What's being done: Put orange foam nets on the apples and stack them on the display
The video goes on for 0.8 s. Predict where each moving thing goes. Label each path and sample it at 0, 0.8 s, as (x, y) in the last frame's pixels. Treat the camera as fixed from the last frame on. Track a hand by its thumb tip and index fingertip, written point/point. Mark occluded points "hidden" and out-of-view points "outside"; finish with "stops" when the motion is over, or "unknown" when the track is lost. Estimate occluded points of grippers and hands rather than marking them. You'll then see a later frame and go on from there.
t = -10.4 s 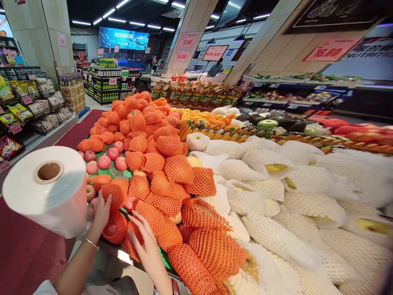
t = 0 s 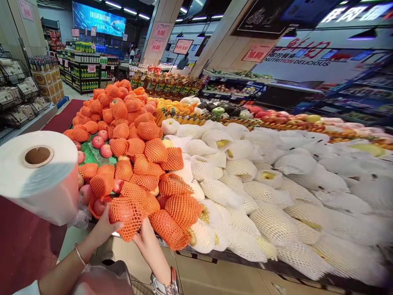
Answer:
orange foam net: (126, 216) (113, 202)
red apple: (125, 216) (115, 199)
right hand: (128, 225)/(131, 205) (123, 219)/(118, 213)

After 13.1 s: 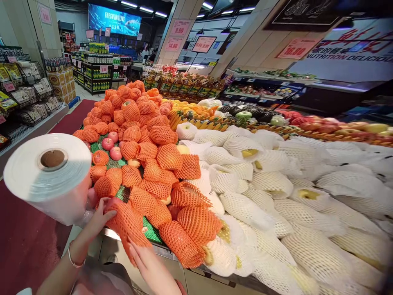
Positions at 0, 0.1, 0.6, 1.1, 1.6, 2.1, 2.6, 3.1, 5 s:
orange foam net: (127, 224) (125, 221) (122, 220) (121, 222) (128, 232) (123, 213) (124, 191) (123, 190) (120, 188)
red apple: hidden hidden hidden hidden (126, 231) (124, 214) (124, 193) hidden hidden
left hand: (117, 210)/(113, 202) (113, 205)/(110, 199) (110, 207)/(104, 193) (105, 209)/(106, 196) (126, 234)/(120, 221) (110, 206)/(110, 199) (120, 202)/(113, 194) (119, 203)/(115, 194) outside/(81, 283)
right hand: (130, 245)/(118, 240) (133, 242)/(122, 245) (119, 231)/(117, 213) (117, 237)/(109, 218) (130, 235)/(125, 227) (130, 229)/(147, 208) (124, 193)/(131, 179) (121, 195)/(126, 188) unknown

